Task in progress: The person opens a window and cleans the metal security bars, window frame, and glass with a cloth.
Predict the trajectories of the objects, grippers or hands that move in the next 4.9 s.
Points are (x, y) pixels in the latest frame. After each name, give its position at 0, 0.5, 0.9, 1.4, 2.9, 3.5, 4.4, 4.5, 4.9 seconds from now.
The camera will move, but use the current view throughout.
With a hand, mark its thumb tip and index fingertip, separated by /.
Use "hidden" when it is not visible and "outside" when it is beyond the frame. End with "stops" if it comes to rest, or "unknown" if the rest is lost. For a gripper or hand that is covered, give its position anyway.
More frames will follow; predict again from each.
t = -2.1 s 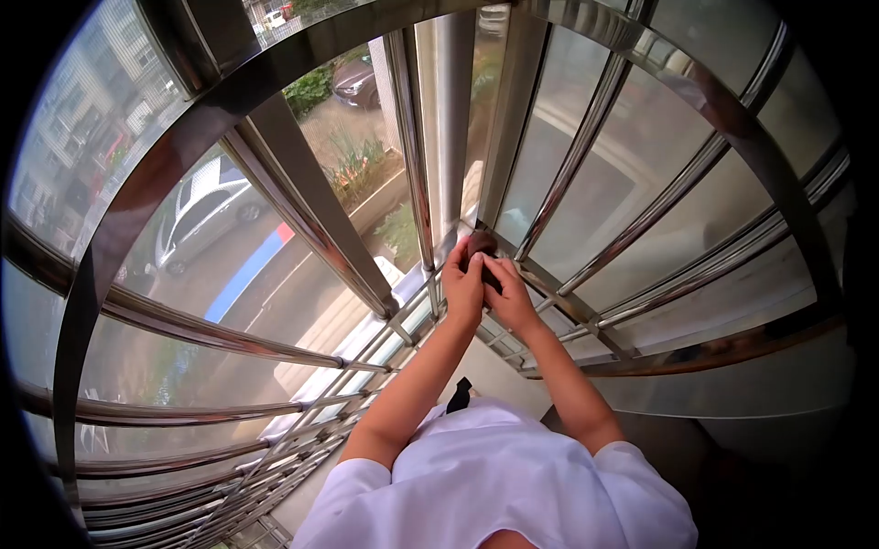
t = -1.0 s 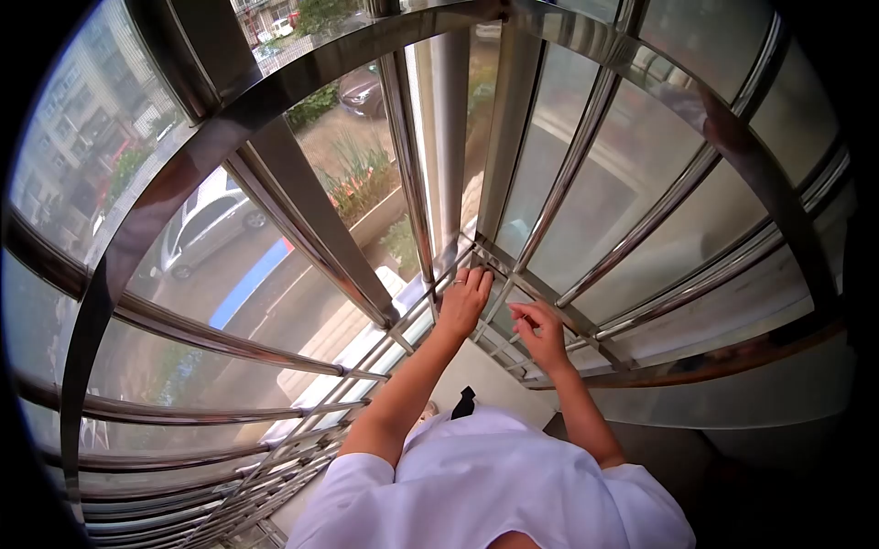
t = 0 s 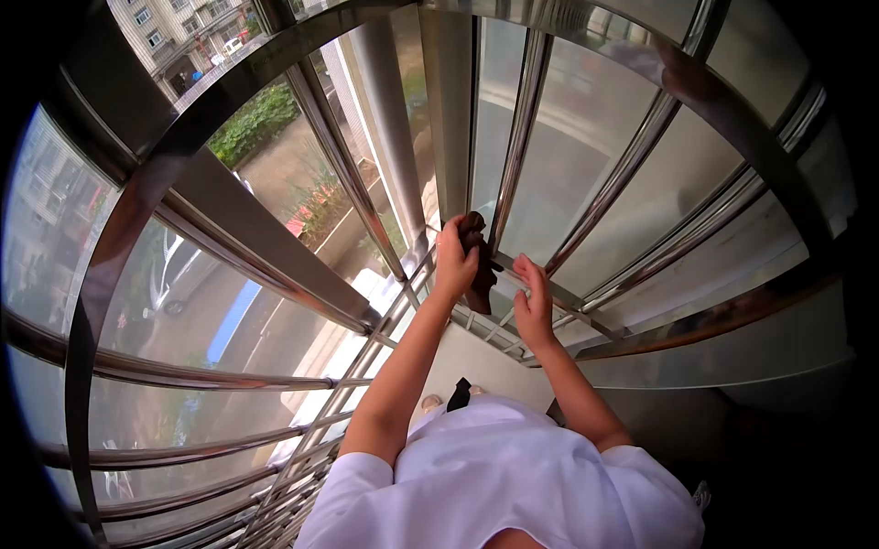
dark brown cloth: (477, 261) (475, 256) (482, 246) (485, 255) (511, 296) (529, 274) (520, 285) (526, 281) (520, 288)
left hand: (471, 247)/(466, 219) (476, 252)/(488, 227) (467, 258)/(464, 233) (466, 267)/(474, 245) (503, 296)/(502, 279) (514, 267)/(531, 246) (496, 312)/(510, 294) (504, 301)/(519, 283) (499, 317)/(512, 300)
right hand: (520, 292)/(522, 256) (503, 251)/(503, 229) (512, 258)/(512, 244) (506, 264)/(504, 254) (567, 288)/(563, 274) (555, 277)/(556, 266) (556, 286)/(552, 280) (558, 291)/(554, 285) (555, 282)/(551, 278)

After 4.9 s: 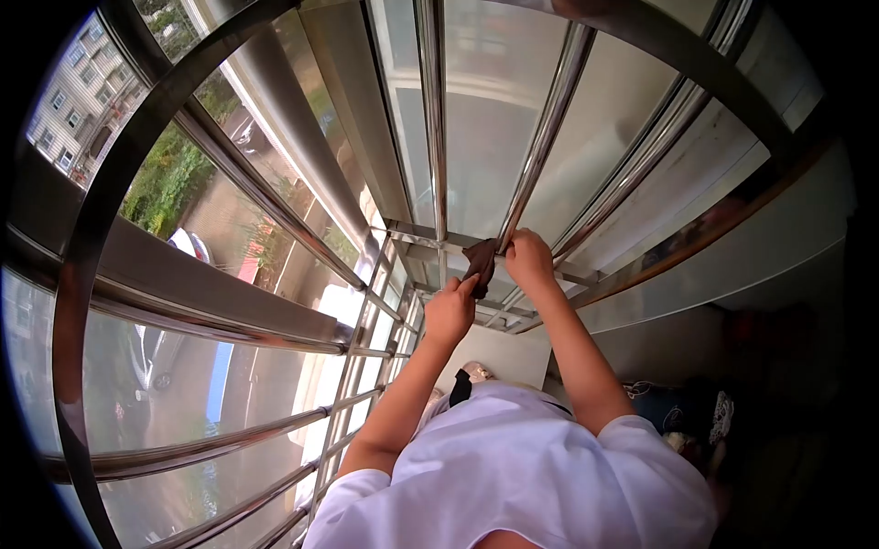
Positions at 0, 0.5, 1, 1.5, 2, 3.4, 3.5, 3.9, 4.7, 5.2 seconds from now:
dark brown cloth: (481, 262) (467, 297) (532, 274) (536, 266) (540, 267) (511, 332) (527, 304) (542, 277) (594, 268) (585, 267)
left hand: (468, 297)/(476, 277) (458, 301)/(459, 298) (534, 276)/(523, 267) (533, 268)/(535, 253) (532, 288)/(539, 273) (513, 324)/(512, 317) (524, 310)/(526, 291) (540, 309)/(554, 289) (578, 295)/(597, 266) (566, 282)/(578, 254)
right hand: (514, 246)/(509, 243) (512, 273)/(510, 255) (581, 266)/(578, 256) (571, 251)/(566, 241) (566, 273)/(573, 278) (550, 307)/(549, 308) (541, 317)/(540, 312) (552, 333)/(549, 328) (568, 332)/(567, 326) (558, 331)/(557, 326)

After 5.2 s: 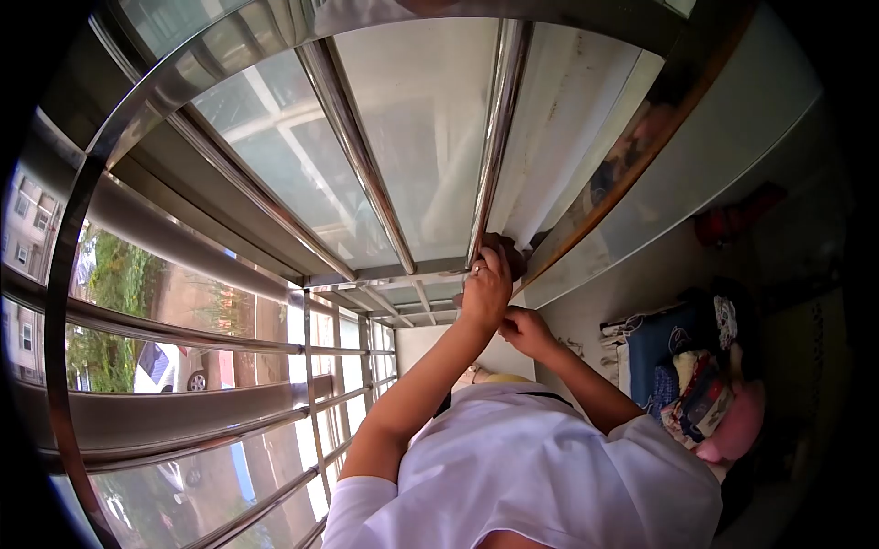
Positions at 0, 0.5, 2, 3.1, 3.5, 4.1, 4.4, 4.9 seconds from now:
dark brown cloth: (504, 255) (500, 274) (504, 100) (487, 234) (497, 205) outside outside (572, 154)
left hand: (491, 277)/(492, 245) (499, 293)/(492, 253) (525, 105)/(528, 84) (488, 209)/(488, 212) (519, 184)/(495, 168) (625, 32)/outside (623, 29)/outside (587, 185)/(595, 151)
right hand: (498, 327)/(496, 322) (528, 306)/(525, 300) (610, 193)/(620, 161) (605, 195)/(607, 165) (604, 195)/(607, 167) (603, 197)/(600, 177) (604, 199)/(600, 179) (610, 206)/(606, 181)

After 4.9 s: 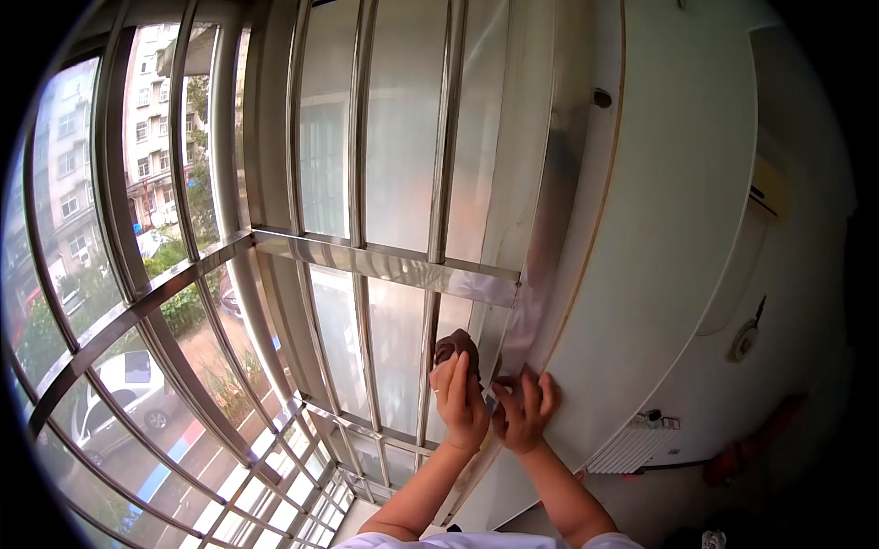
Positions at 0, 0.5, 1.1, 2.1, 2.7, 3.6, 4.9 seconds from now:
dark brown cloth: (456, 354) (485, 247) (496, 247) outside (489, 120) (419, 15) outside
left hand: (468, 376)/(464, 353) (483, 232)/(496, 191) (489, 191)/(489, 176) outside (494, 127)/(500, 114) (421, 8)/outside (448, 5)/outside
right hand: (504, 404)/(500, 385) (505, 411)/(496, 397) stops

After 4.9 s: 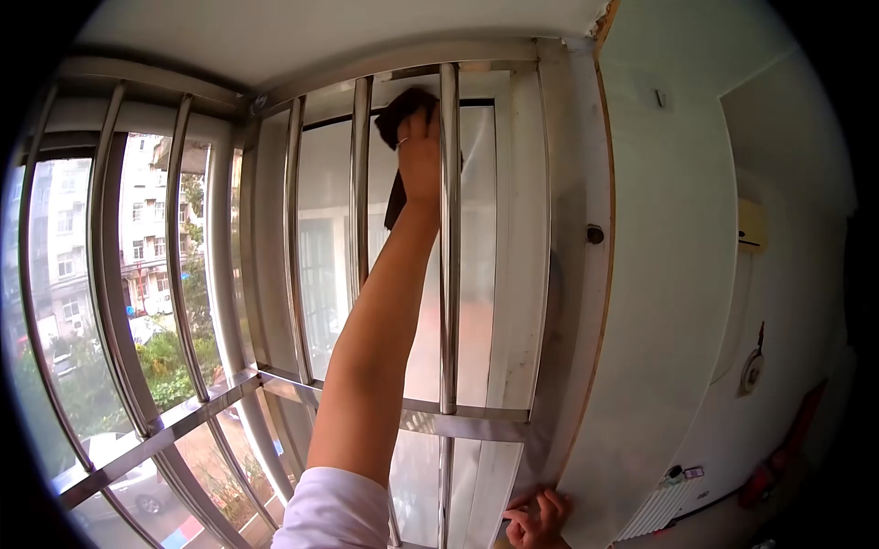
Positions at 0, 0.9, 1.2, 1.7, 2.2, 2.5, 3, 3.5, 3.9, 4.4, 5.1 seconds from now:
dark brown cloth: (404, 126) (476, 135) (460, 128) (359, 125) (414, 169) (385, 232) (332, 212) (366, 133) (322, 134) (336, 128) (366, 176)
left hand: (436, 135)/(439, 105) (486, 140)/(504, 99) (473, 137)/(483, 99) (378, 138)/(357, 117) (443, 172)/(459, 139) (417, 254)/(422, 242) (323, 220)/(315, 182) (366, 153)/(355, 109) (323, 141)/(296, 136) (346, 127)/(331, 122) (358, 188)/(360, 167)
right hand: (516, 517)/(512, 510) (516, 517)/(511, 511) (516, 517)/(512, 510) (518, 517)/(513, 511) (517, 518)/(512, 509) (516, 519)/(514, 507) (470, 508)/(454, 505) (416, 386)/(413, 349) (416, 388)/(405, 357) (414, 393)/(401, 363) (421, 391)/(410, 372)

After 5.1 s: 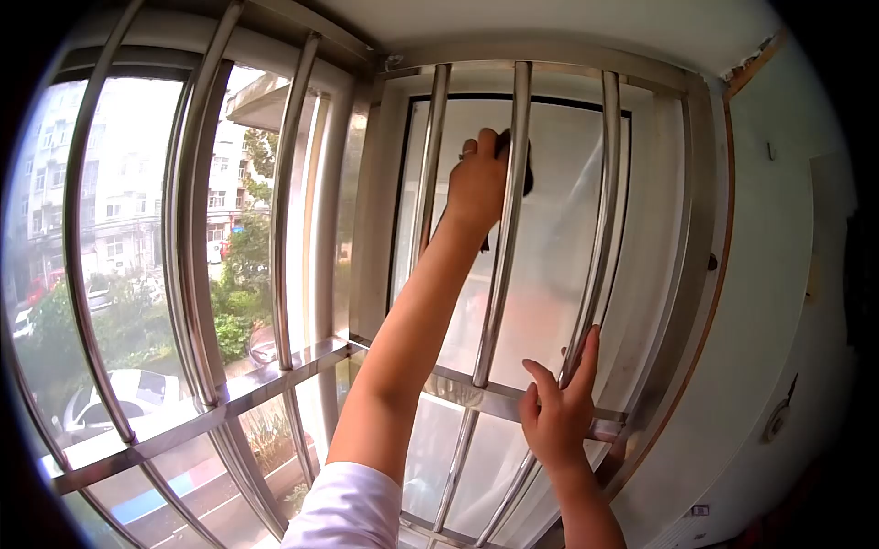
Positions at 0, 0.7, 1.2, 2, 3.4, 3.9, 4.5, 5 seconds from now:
dark brown cloth: (508, 161) (413, 123) (406, 102) (373, 202) (377, 156) (382, 205) (389, 106) (394, 144)
left hand: (498, 171)/(503, 150) (415, 130)/(419, 106) (414, 120)/(410, 109) (392, 213)/(386, 201) (406, 174)/(401, 155) (406, 221)/(396, 190) (410, 119)/(406, 99) (412, 155)/(406, 146)

